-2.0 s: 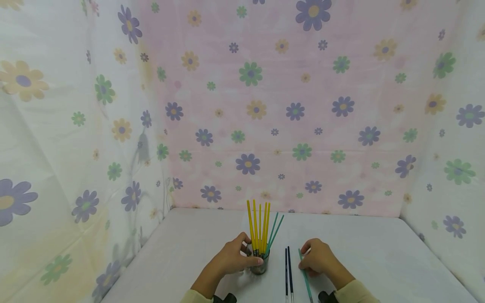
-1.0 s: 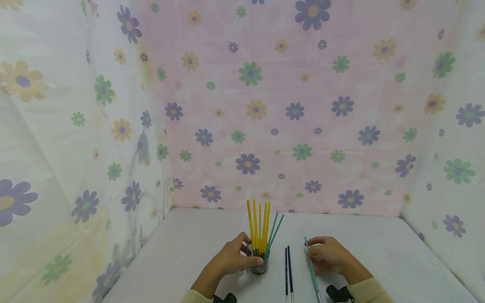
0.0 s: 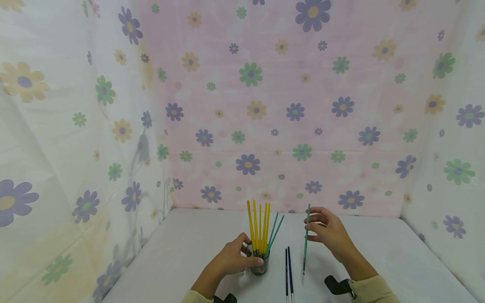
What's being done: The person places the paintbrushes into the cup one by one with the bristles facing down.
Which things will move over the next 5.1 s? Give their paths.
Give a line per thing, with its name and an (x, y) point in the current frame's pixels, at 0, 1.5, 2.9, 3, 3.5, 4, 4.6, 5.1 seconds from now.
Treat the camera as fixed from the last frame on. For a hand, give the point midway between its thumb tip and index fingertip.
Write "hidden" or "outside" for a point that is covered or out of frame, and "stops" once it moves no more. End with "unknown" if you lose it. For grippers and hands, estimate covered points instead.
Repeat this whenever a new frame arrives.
teal paintbrush: (306, 242) (275, 232) (269, 233) stops
right hand: (301, 217) (273, 217) (274, 233) (275, 236) (285, 251) (284, 260) stops

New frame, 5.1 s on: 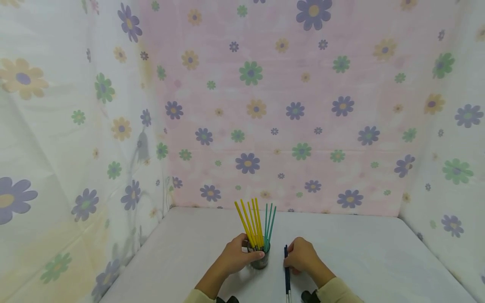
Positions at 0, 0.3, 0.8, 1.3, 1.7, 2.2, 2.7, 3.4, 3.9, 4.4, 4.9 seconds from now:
thick dark blue paintbrush: (289, 278) (289, 277) (290, 276) (299, 274) (303, 267) (304, 254) (300, 238) (291, 221) (279, 225) (271, 236) (270, 238)
right hand: (283, 260) (282, 260) (284, 258) (291, 256) (295, 245) (298, 232) (295, 219) (289, 211) (278, 217) (270, 225) (269, 227)

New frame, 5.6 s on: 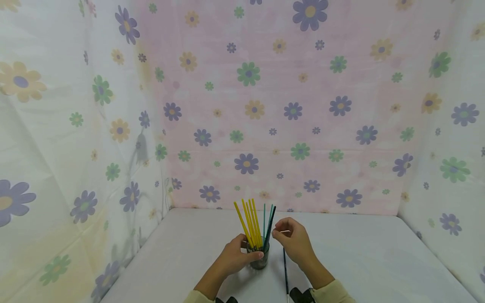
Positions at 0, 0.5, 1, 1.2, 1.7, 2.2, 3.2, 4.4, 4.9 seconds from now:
thin dark blue paintbrush: (286, 279) (286, 279) (286, 279) (286, 279) (286, 279) (286, 279) (289, 278) (300, 267) (293, 251)
right hand: (269, 229) (273, 237) (284, 244) (286, 247) (285, 254) (287, 254) (283, 259) (289, 245) (286, 228)

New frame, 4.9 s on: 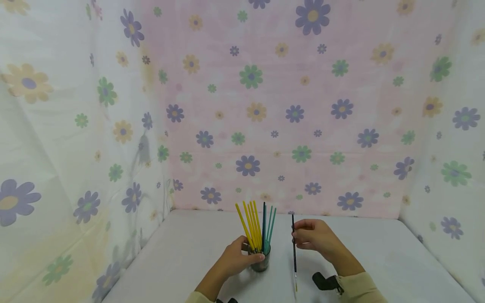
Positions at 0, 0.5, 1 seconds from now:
thin dark blue paintbrush: (294, 253) (284, 229) (271, 233)
right hand: (287, 230) (282, 214) (270, 217)

